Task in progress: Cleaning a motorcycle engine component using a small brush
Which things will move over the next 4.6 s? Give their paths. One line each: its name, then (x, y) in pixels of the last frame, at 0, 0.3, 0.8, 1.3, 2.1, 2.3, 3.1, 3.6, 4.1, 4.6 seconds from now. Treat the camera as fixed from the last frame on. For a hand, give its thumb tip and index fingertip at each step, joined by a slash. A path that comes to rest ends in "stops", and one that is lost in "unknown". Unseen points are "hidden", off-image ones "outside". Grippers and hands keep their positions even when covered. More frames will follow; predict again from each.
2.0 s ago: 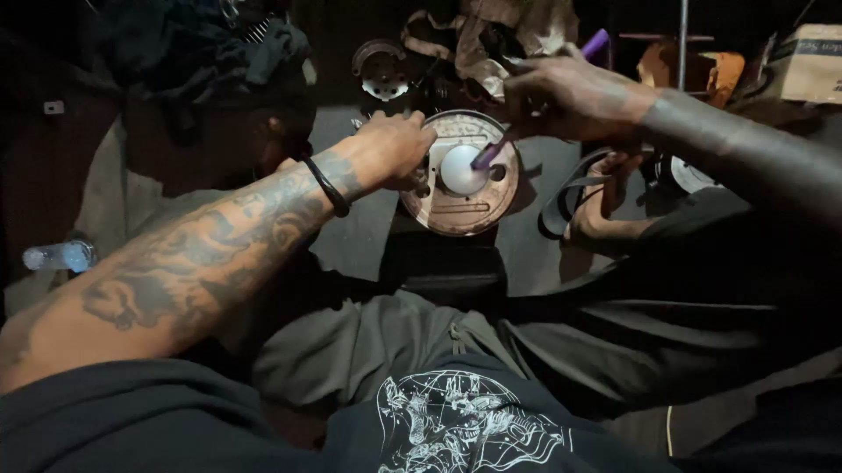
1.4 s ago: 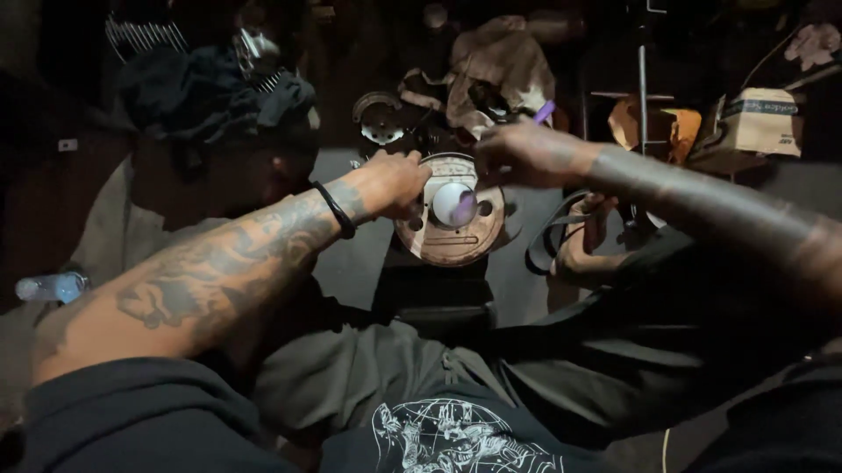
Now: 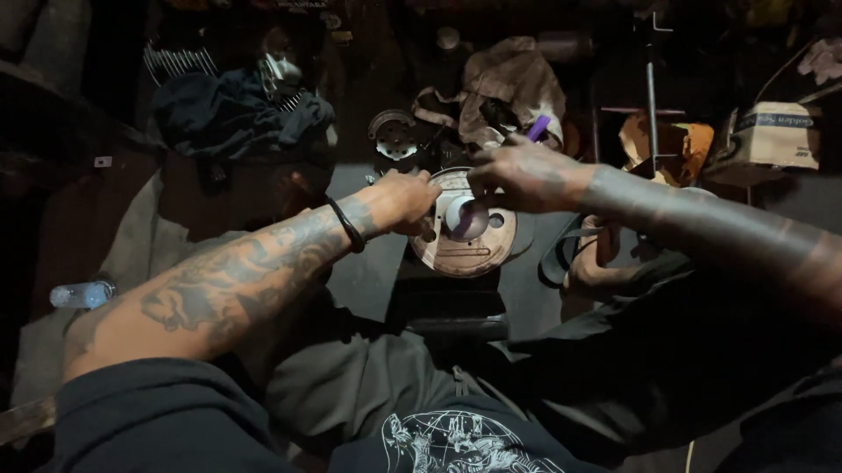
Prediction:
purple toothbrush: (501, 176) (504, 169) (519, 142) (494, 179) (512, 151) (510, 170) (522, 160) (522, 145) (513, 175) (518, 168)
right hand: (494, 200)/(487, 186) (501, 188)/(487, 174) (504, 170)/(493, 151) (485, 202)/(477, 188) (497, 178)/(489, 160) (499, 196)/(490, 173) (527, 131)/(484, 137) (511, 155)/(486, 147) (500, 206)/(488, 180) (506, 186)/(502, 182)

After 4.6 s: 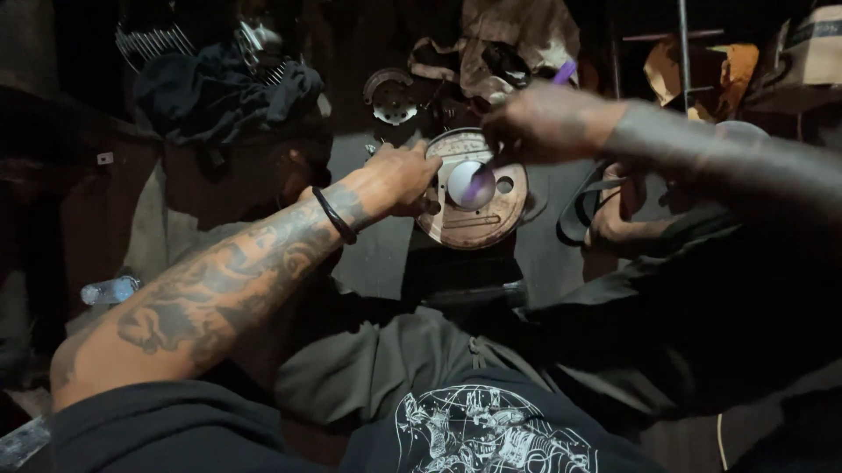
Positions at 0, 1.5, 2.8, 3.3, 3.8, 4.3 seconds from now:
purple toothbrush: (518, 133) (523, 130) (511, 173) (518, 130) (509, 167) (512, 154)
left hand: (429, 199)/(427, 168) (423, 183)/(425, 166) (427, 202)/(424, 167) (424, 179)/(430, 166) (428, 199)/(427, 170) (428, 179)/(436, 168)
right hand: (506, 155)/(502, 150) (525, 142)/(533, 117) (500, 175)/(523, 151) (522, 142)/(527, 109) (514, 156)/(512, 130) (537, 129)/(528, 126)

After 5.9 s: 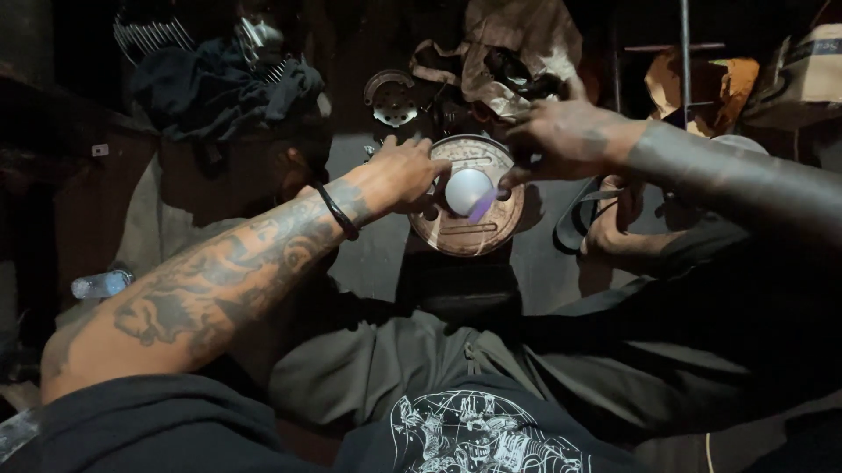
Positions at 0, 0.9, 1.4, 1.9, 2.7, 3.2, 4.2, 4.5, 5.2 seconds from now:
purple toothbrush: (517, 175) (514, 177) (511, 174) (507, 178) (576, 98) (596, 94) (501, 194) (508, 192) (531, 216)
round rusty metal engine cover with silver dome: (466, 196) (460, 201) (453, 200) (463, 201) (470, 177) (475, 201) (452, 184) (453, 180) (473, 192)
left hand: (427, 174)/(445, 165) (462, 154)/(475, 160) (459, 172)/(465, 157) (414, 178)/(444, 168) (397, 193)/(393, 190) (388, 222)/(394, 190) (441, 246)/(422, 181) (442, 241)/(423, 182) (446, 244)/(417, 222)
right hand: (511, 183)/(528, 160) (502, 168)/(499, 137) (526, 145)/(501, 134) (516, 158)/(501, 140) (615, 85)/(606, 76) (616, 99)/(642, 56) (511, 192)/(523, 174) (530, 187)/(530, 162) (551, 215)/(557, 196)

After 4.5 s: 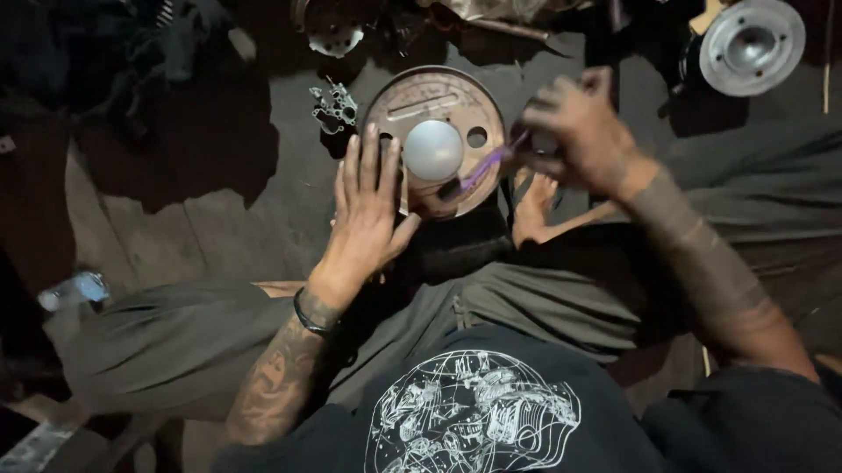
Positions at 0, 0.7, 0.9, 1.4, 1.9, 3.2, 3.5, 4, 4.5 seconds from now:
purple toothbrush: (501, 154) (525, 183) (525, 180) (561, 153) (527, 142) (546, 165) (574, 149) (522, 193) (572, 152)
round rusty metal engine cover with silver dome: (433, 145) (457, 156) (450, 160) (446, 184) (449, 195) (450, 190) (447, 177) (442, 163) (449, 180)
left hand: (414, 215)/(389, 139) (419, 219)/(381, 183) (410, 216)/(389, 190) (391, 219)/(387, 190) (384, 208)/(386, 183) (388, 159)/(357, 115) (377, 180)/(349, 139) (399, 212)/(377, 181) (382, 188)/(380, 149)
right hand: (531, 149)/(536, 116) (550, 183)/(562, 161) (544, 180)/(558, 165) (575, 159)/(586, 158) (527, 161)/(530, 150) (555, 208)/(554, 196) (595, 169)/(593, 159) (547, 201)/(542, 180) (577, 191)/(606, 146)

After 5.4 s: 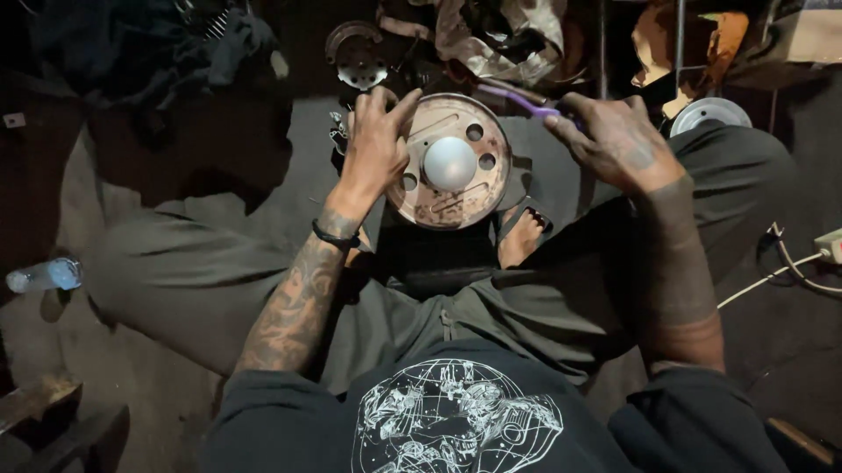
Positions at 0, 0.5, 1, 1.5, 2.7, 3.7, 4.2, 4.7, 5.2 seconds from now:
purple toothbrush: (535, 109) (535, 139) (538, 130) (542, 135) (524, 138) (529, 115) (548, 94) (535, 88) (522, 81)
round rusty metal engine cover with silver dome: (446, 162) (449, 161) (448, 160) (437, 162) (440, 160) (431, 157) (446, 148) (454, 143) (453, 153)
left hand: (394, 136)/(416, 94) (397, 142)/(392, 106) (398, 137)/(403, 110) (389, 131)/(400, 106) (390, 112)/(404, 101) (463, 182)/(449, 113) (452, 169)/(447, 100) (465, 170)/(450, 90) (467, 180)/(450, 107)
right hand: (547, 126)/(569, 120) (561, 144)/(572, 128) (565, 140)/(575, 120) (567, 145)/(572, 127) (553, 146)/(557, 127) (561, 122)/(572, 99) (576, 102)/(590, 76) unknown

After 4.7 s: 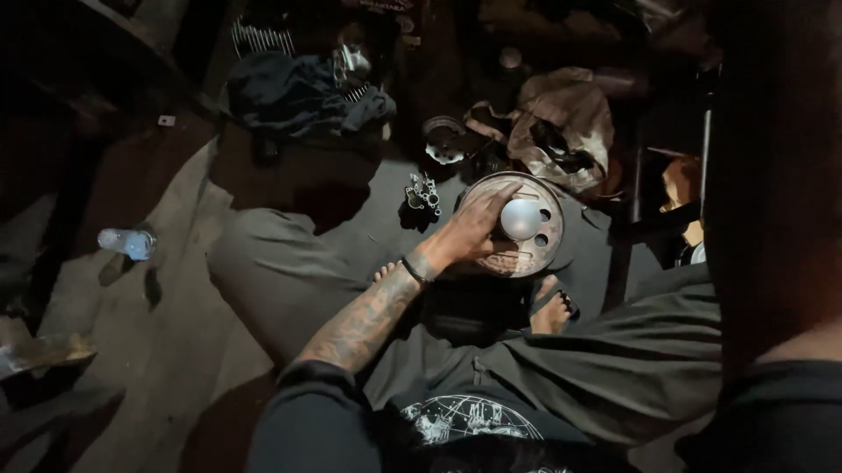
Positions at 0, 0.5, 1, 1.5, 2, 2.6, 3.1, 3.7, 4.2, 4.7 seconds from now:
purple toothbrush: (588, 194) (581, 186) (573, 177) (533, 216) (535, 215) (533, 215) (512, 231) (531, 198) (529, 210) (518, 229)
left hand: (513, 247)/(518, 183) (518, 253)/(521, 192) (510, 254)/(512, 199) (505, 254)/(501, 203) (512, 256)/(503, 202) stops

